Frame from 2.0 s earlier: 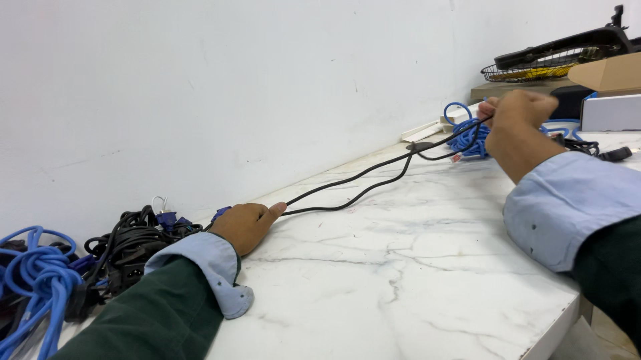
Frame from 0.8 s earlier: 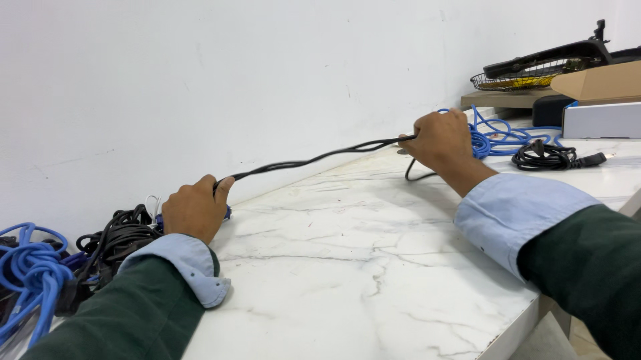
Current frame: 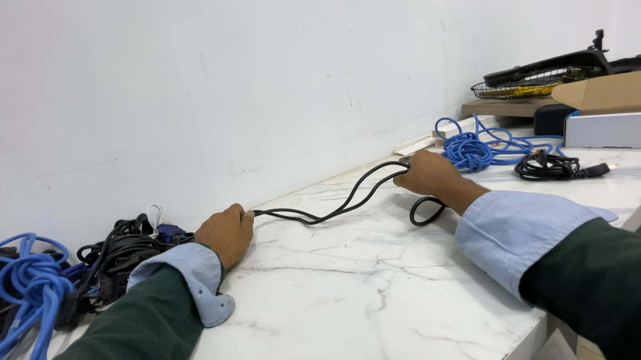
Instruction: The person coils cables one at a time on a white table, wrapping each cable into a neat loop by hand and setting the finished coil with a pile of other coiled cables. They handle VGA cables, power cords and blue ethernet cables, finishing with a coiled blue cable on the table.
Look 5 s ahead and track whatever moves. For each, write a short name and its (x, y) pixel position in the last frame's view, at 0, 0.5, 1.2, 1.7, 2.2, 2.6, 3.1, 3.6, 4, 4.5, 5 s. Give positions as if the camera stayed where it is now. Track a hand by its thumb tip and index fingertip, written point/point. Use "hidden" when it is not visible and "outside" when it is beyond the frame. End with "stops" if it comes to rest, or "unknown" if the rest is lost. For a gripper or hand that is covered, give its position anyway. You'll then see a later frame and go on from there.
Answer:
black VGA cable with blue connectors: (346, 205) (340, 190) (303, 181) (377, 183) (324, 214) (344, 217) (348, 174) (319, 210) (314, 186) (309, 181) (303, 174)
left hand: (249, 213)/(239, 219) (359, 197)/(350, 199) (283, 208)/(269, 203) (293, 221)/(278, 192) (342, 221)/(333, 216) (262, 173)/(273, 198) (286, 169)/(298, 176) (317, 187)/(315, 184) (276, 181)/(269, 184) (222, 183)/(219, 203) (310, 182)/(305, 184)
right hand: (399, 183)/(415, 180) (341, 162)/(351, 153) (346, 161)/(354, 186) (512, 74)/(498, 79) (308, 151)/(305, 167) (326, 162)/(332, 166) (294, 200)/(290, 176) (315, 190)/(318, 179) (304, 205)/(325, 207) (347, 185)/(366, 202) (300, 250)/(297, 233)

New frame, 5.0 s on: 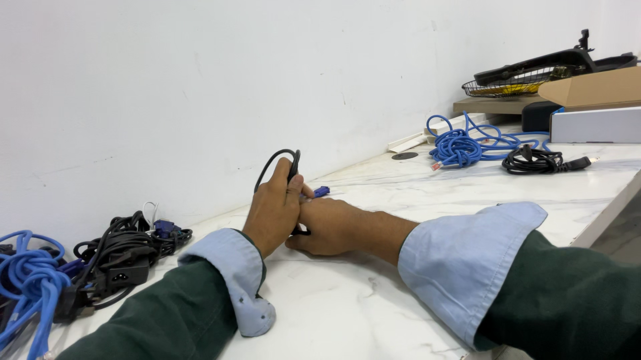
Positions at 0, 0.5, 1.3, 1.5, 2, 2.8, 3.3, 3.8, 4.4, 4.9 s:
black VGA cable with blue connectors: (293, 170) (301, 189) (302, 191) (302, 190) (304, 193) (306, 127) (261, 145) (287, 185) (292, 213) (324, 207)
left hand: (301, 178)/(296, 180) (302, 195)/(299, 191) (305, 199)/(301, 203) (305, 199)/(302, 203) (286, 175)/(294, 205) (266, 121)/(251, 151) (202, 140)/(217, 164) (295, 180)/(290, 194) (289, 184)/(287, 211) (317, 175)/(318, 211)
right hand: (292, 246)/(289, 229) (306, 233)/(324, 230) (306, 236)/(327, 234) (306, 235)/(327, 233) (311, 167)/(326, 174) (353, 144)/(374, 156) (326, 172)/(346, 160) (277, 238)/(303, 231) (276, 234)/(305, 219) (310, 160)/(325, 185)

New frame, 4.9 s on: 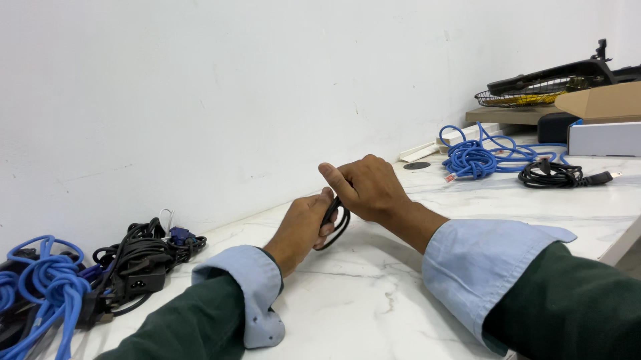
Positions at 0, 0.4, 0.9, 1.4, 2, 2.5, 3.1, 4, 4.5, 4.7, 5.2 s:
black VGA cable with blue connectors: (335, 215) (332, 193) (301, 160) (310, 174) (302, 183) (291, 192) (288, 204) (309, 206) (305, 202) (308, 206) (307, 208)
left hand: (330, 183)/(330, 219) (314, 172)/(309, 203) (273, 141)/(270, 164) (330, 163)/(328, 171) (324, 194)/(312, 189) (307, 199)/(295, 202) (290, 199)/(287, 205) (328, 225)/(317, 211) (320, 207)/(313, 212) (324, 216)/(313, 222) (317, 216)/(298, 212)
right hand: (323, 168)/(337, 193) (346, 150)/(351, 198) (324, 173)/(346, 180) (315, 250)/(325, 241) (317, 243)/(317, 240) (314, 241)/(314, 231) (320, 238)/(330, 229) (322, 192)/(328, 190) (317, 195)/(327, 170) (321, 194)/(319, 177) (321, 194)/(314, 184)

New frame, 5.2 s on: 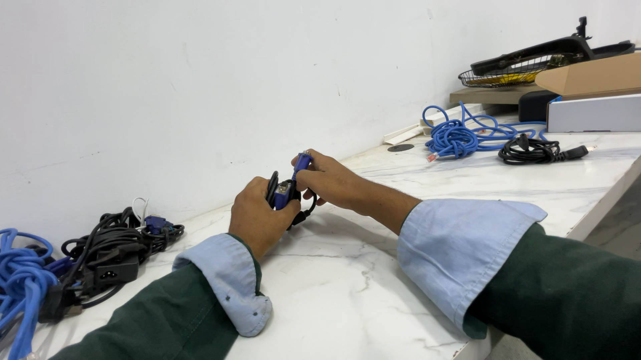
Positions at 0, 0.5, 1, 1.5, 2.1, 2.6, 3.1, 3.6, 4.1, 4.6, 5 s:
black VGA cable with blue connectors: (286, 195) (282, 198) (286, 201) (273, 202) (267, 215) (276, 220) (293, 204) (278, 202) (275, 196) (277, 197) (266, 216)
left hand: (297, 203)/(278, 199) (273, 185)/(278, 198) (275, 175)/(273, 184) (257, 167)/(262, 185) (235, 154)/(249, 184) (263, 185)/(278, 200) (295, 190)/(284, 203) (276, 188)/(276, 201) (274, 182)/(262, 195) (267, 182)/(272, 204) (258, 183)/(268, 209)
right hand: (300, 181)/(294, 170) (294, 196)/(281, 187) (294, 200)/(297, 194) (284, 201)/(291, 193) (279, 206)/(272, 201) (279, 214)/(271, 188) (297, 203)/(313, 198) (289, 205)/(293, 210) (285, 197)/(286, 206) (285, 206)/(282, 201) (269, 209)/(263, 186)

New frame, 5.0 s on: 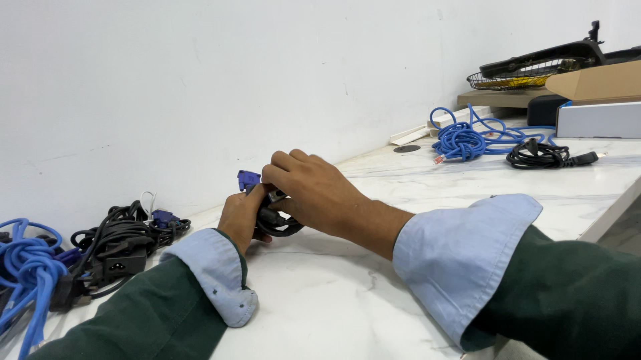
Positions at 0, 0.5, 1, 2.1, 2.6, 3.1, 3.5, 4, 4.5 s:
black VGA cable with blue connectors: (273, 212) (241, 230) (266, 227) (274, 203) (284, 204) (286, 205) (291, 211) (272, 203) (279, 198)
left hand: (265, 179)/(275, 205) (228, 181)/(237, 199) (263, 190)/(265, 208) (281, 198)/(261, 185) (277, 196)/(263, 182) (287, 204)/(274, 190) (289, 205)/(275, 196) (273, 199)/(260, 192) (283, 208)/(274, 200)
right hand: (277, 205)/(272, 182) (278, 223)/(257, 211) (282, 215)/(256, 192) (284, 210)/(289, 184) (279, 179)/(274, 160) (308, 149)/(313, 143) (299, 184)/(300, 184) (276, 215)/(291, 206) (294, 199)/(297, 195)

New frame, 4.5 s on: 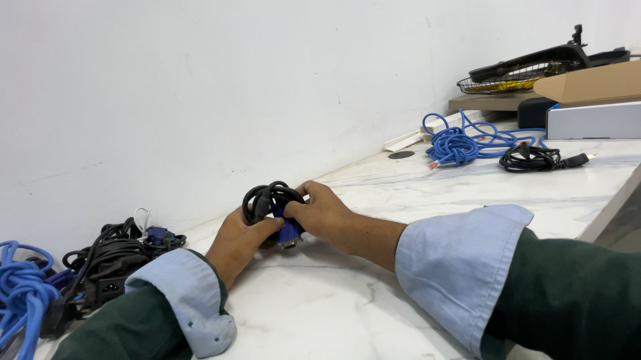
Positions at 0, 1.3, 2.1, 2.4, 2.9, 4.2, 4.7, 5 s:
black VGA cable with blue connectors: (274, 210) (282, 210) (282, 204) (287, 217) (301, 221) (280, 209) (289, 201) (268, 224)
left hand: (279, 220)/(270, 212) (278, 211)/(277, 222) (278, 219)/(284, 219) (289, 232)/(290, 226) (303, 229)/(292, 197) (276, 207)/(269, 209) (271, 189)/(252, 201) (299, 215)/(277, 185)
right hand: (289, 211)/(293, 206) (293, 216)/(290, 218) (288, 197)/(290, 208) (293, 203)/(290, 220) (294, 206)/(285, 219) (271, 251)/(269, 211) (300, 240)/(302, 207) (266, 248)/(260, 219)

